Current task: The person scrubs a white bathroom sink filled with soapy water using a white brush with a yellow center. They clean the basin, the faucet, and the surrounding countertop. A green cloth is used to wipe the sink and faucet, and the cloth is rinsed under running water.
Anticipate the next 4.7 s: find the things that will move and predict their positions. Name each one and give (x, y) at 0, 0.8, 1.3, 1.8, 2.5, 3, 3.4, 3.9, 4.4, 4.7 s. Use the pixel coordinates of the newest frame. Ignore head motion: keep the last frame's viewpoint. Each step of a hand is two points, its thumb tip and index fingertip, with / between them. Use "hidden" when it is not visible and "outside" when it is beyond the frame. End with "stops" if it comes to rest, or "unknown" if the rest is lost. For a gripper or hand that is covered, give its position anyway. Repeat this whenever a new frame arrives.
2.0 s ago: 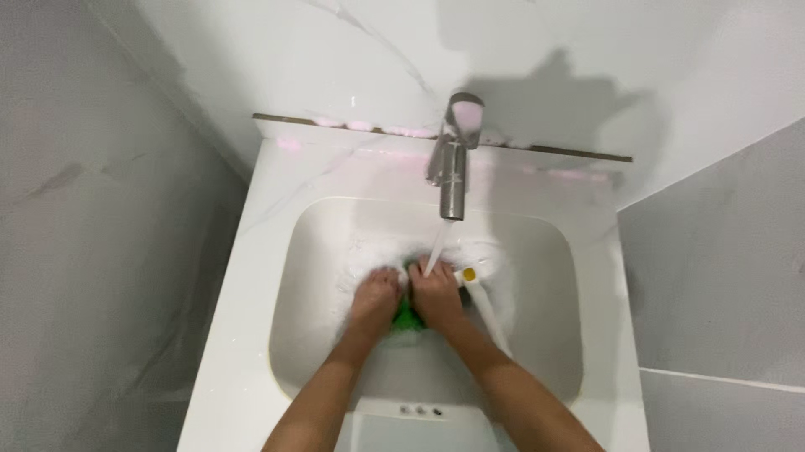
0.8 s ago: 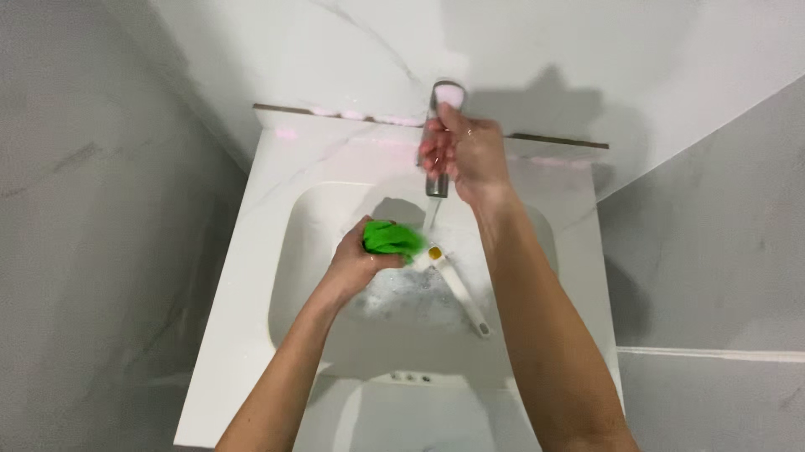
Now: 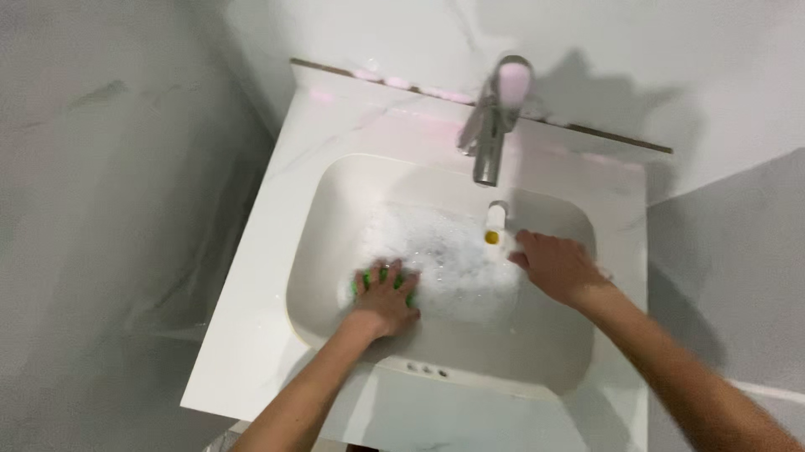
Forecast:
green cloth: (381, 279) (388, 267) (364, 264) (344, 276) (341, 270) (339, 243) (380, 230) (443, 130) stops
white brush with yellow center: (506, 245) (446, 237) (387, 225) (395, 236) (386, 227) (408, 266) (423, 283) (362, 286) (383, 244) (387, 242)
left hand: (418, 314)/(416, 272) (400, 280)/(383, 270) (369, 249)/(343, 245) (361, 281)/(337, 257) (349, 273)/(335, 261) (355, 242)/(349, 251) (390, 245)/(374, 192) (343, 232)/(356, 212) (296, 253)/(316, 232) (293, 253)/(314, 234)
right hand: (510, 254)/(528, 252) (446, 253)/(465, 248) (396, 227)/(394, 240) (387, 237)/(400, 257) (375, 231)/(399, 255) (398, 272)/(420, 289) (409, 292)/(437, 316) (363, 289)/(385, 305) (377, 255)/(402, 278) (379, 253)/(402, 277)

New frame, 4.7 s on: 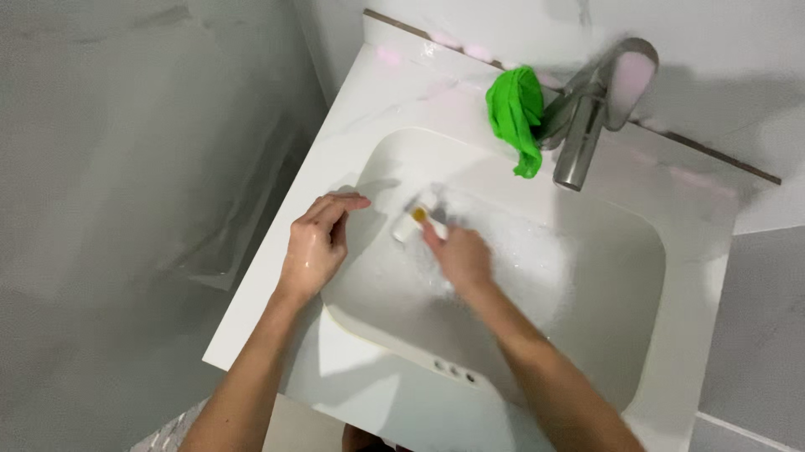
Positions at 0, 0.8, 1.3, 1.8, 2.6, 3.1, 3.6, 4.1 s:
white brush with yellow center: (431, 225) (399, 238) (395, 240) (392, 265) (411, 186) (402, 196) (386, 224) (476, 114)
left hand: (341, 222)/(365, 205) (343, 207)/(362, 189) (324, 189)/(341, 176) stops
right hand: (422, 235)/(441, 263) (393, 247)/(401, 270) (385, 251)/(400, 231) (389, 278)/(411, 254) (394, 250)/(415, 220) (392, 212)/(427, 201) (385, 238)/(416, 220) (462, 112)/(483, 149)

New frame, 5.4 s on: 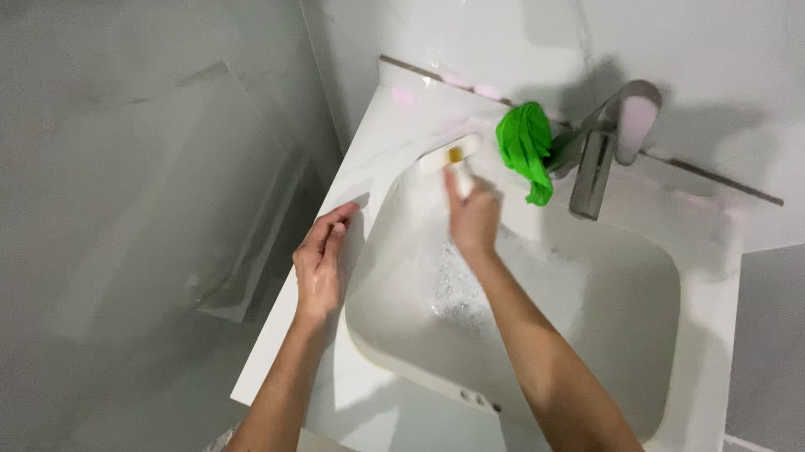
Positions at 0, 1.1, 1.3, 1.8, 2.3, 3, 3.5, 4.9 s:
white brush with yellow center: (460, 172) (467, 170) (420, 206) (485, 203) (456, 303) (397, 308) stops
right hand: (446, 174)/(451, 198) (450, 167)/(456, 180) (410, 218)/(422, 197) (471, 208)/(501, 201) (447, 303)/(463, 309) (396, 314)/(419, 337) (381, 310)/(406, 341) (386, 322)/(406, 339)

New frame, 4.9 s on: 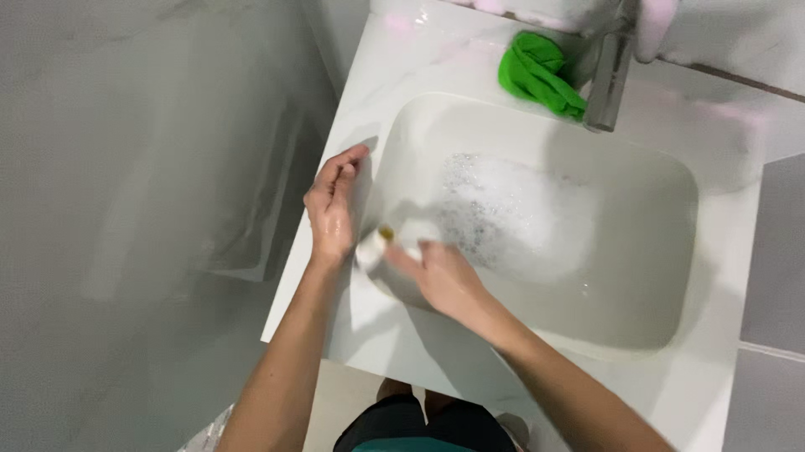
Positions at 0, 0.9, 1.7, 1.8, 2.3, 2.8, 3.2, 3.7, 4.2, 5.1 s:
white brush with yellow center: (400, 246) (410, 255) (485, 225) (539, 207) (412, 258) (419, 183) (418, 161) (413, 180) (400, 225) (401, 214)
left hand: (345, 160)/(361, 150) (348, 154)/(367, 148) (462, 258)/(433, 204) (418, 223)/(405, 188) (321, 189)/(337, 171) (319, 193)/(335, 175) (317, 194)/(335, 176) (319, 192)/(338, 177) (324, 188)/(341, 171) (338, 184)/(344, 171)
right hand: (393, 262)/(414, 278) (400, 258)/(429, 282) (499, 250)/(500, 226) (532, 231)/(546, 209) (421, 274)/(428, 258) (413, 196)/(408, 220) (412, 182)/(403, 210) (409, 193)/(408, 210) (403, 222)/(413, 233) (405, 236)/(401, 244)

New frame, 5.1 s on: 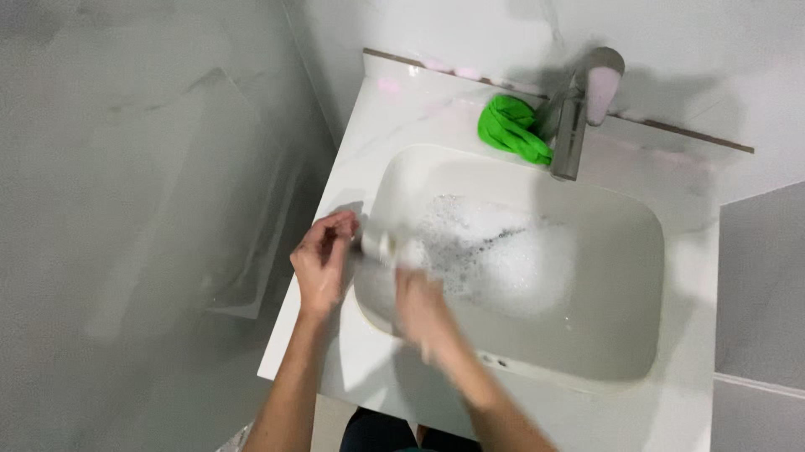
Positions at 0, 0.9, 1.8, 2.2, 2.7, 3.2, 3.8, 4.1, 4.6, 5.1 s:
white brush with yellow center: (400, 256) (412, 235) (420, 222) (429, 255) (440, 269) (480, 266) (422, 195) (412, 208) (398, 226) (404, 221)
left hand: (344, 229)/(349, 217) (343, 226)/(347, 218) (348, 238)/(346, 222) (417, 268)/(409, 227) (422, 269)/(408, 233) (348, 237)/(349, 223) (318, 233)/(337, 224) (320, 238)/(336, 231) (310, 235)/(334, 228) (314, 230)/(334, 222)
right hand: (404, 277)/(400, 285) (408, 254)/(416, 243) (418, 233)/(414, 255) (443, 270)/(446, 288) (454, 289)/(449, 299) (483, 280)/(490, 293) (408, 219)/(399, 241) (407, 229)/(403, 242) (389, 237)/(391, 238) (404, 249)/(407, 262)

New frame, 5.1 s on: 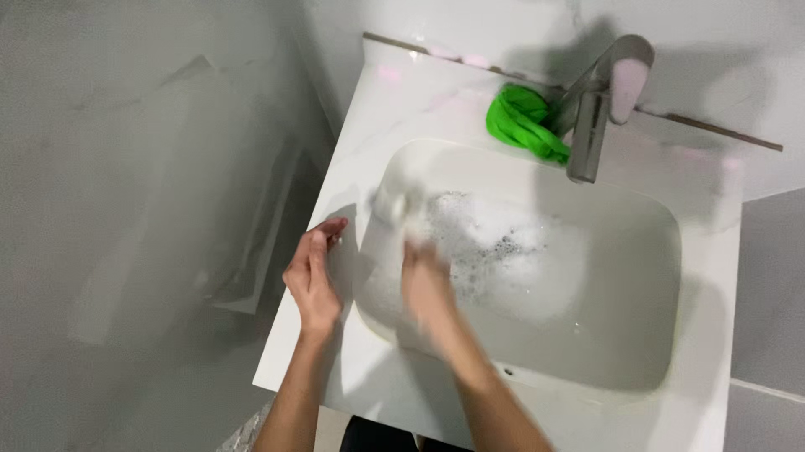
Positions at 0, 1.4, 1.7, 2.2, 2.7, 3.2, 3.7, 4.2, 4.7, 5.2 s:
white brush with yellow center: (411, 223) (397, 290) (419, 239) (502, 243) (416, 236) (416, 296) (414, 288) (415, 238) (412, 292) (482, 308)
left hand: (316, 239)/(338, 229) (311, 239)/(337, 229) (314, 241)/(339, 233) (314, 259)/(336, 243) (325, 299)/(341, 276) (318, 302)/(328, 276) (325, 302)/(337, 276) (327, 308)/(337, 281) (324, 308)/(332, 282) (320, 310)/(330, 282)
right hand: (412, 253)/(415, 265) (408, 296)/(411, 308) (412, 262)/(420, 270) (494, 263)/(516, 261) (422, 247)/(431, 275) (424, 304)/(440, 311) (421, 293)/(441, 304) (416, 254)/(425, 277) (424, 309)/(433, 315) (500, 317)/(502, 310)

